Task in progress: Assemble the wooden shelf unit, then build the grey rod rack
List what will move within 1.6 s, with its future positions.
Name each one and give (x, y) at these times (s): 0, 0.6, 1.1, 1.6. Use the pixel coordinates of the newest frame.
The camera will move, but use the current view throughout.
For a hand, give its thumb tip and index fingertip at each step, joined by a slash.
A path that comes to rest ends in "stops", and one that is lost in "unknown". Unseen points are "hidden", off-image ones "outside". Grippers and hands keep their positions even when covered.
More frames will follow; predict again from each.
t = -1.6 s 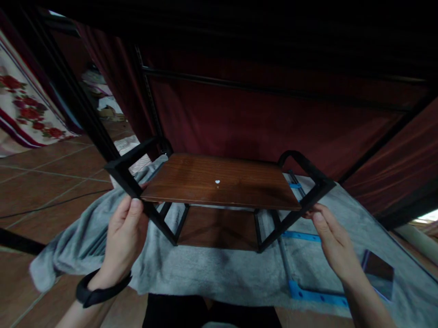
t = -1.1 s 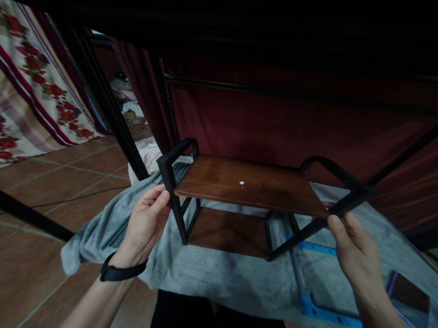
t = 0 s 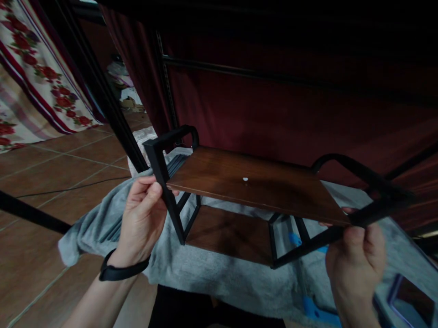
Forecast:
wooden two-tier shelf with black metal frame: (243, 192) (238, 205) (243, 207) (229, 203)
left hand: (161, 184)/(156, 180) (147, 198)/(146, 196) (149, 201)/(148, 194) (137, 197)/(145, 189)
right hand: (352, 225)/(348, 210) (368, 244)/(361, 241) (373, 244)/(368, 242) (349, 234)/(346, 235)

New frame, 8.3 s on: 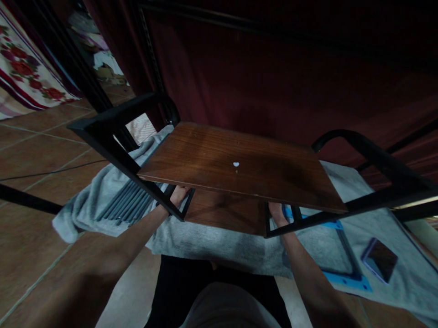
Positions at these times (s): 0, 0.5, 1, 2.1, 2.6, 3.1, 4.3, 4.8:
wooden two-tier shelf with black metal frame: (234, 178) (234, 177) (229, 177) (235, 177) (238, 176) (235, 177) (218, 176) (222, 176)
right hand: (276, 201)/(267, 206) (273, 199)/(266, 199) (275, 226)/(272, 229) (273, 238)/(270, 241) unknown

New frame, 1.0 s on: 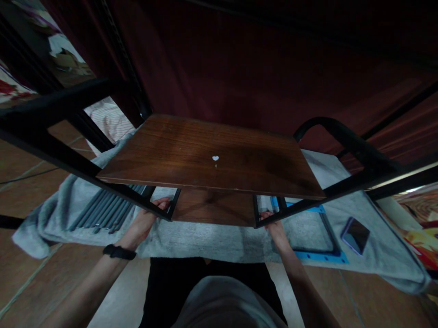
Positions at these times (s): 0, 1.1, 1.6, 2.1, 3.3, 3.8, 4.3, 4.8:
wooden two-tier shelf with black metal frame: (216, 172) (223, 171) (225, 171) (223, 171) (205, 172) (209, 172) (218, 172) (210, 172)
left hand: (171, 204)/(170, 200) (170, 217)/(167, 220) (170, 218)/(167, 218) (167, 218)/(166, 219) (168, 214)/(166, 210) (168, 215)/(166, 210) (170, 215)/(168, 209) (171, 215)/(165, 205)
right hand: (264, 217)/(261, 220) (263, 228)/(260, 231) unknown

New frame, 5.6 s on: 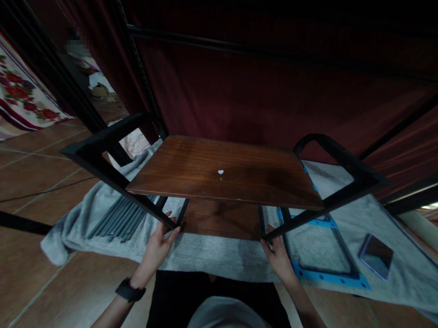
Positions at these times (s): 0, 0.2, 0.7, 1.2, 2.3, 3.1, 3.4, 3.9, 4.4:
wooden two-tier shelf with black metal frame: (221, 184) (220, 184) (216, 183) (217, 183) (233, 186) (225, 186) (218, 185) stops
left hand: (179, 228)/(171, 214) (179, 229)/(171, 212) (176, 227)/(172, 214) (178, 230)/(168, 212) (176, 229)/(175, 216) (175, 228)/(173, 215) (174, 228)/(174, 219) (154, 222)/(135, 199) (119, 206)/(111, 173)
right hand: (263, 241)/(267, 227) (264, 241)/(268, 227) (264, 240)/(266, 227) (264, 239)/(267, 226) (265, 239)/(264, 231) (264, 238)/(263, 230) (263, 239)/(263, 229) (265, 239)/(272, 223) (275, 235)/(286, 214)

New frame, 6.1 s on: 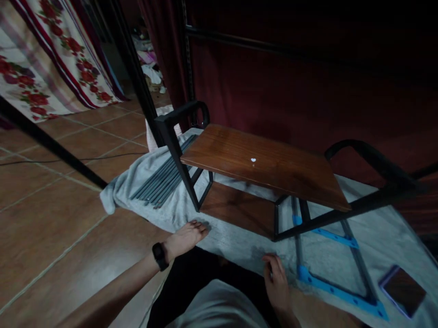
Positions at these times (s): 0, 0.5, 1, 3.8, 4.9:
left hand: (200, 233)/(208, 235) (204, 234)/(208, 238) (203, 238)/(207, 241) (183, 229)/(175, 240) (232, 247)/(229, 251)
right hand: (267, 266)/(262, 260) (259, 270)/(261, 256) (255, 278)/(253, 262) (273, 283)/(271, 284) (241, 252)/(238, 262)

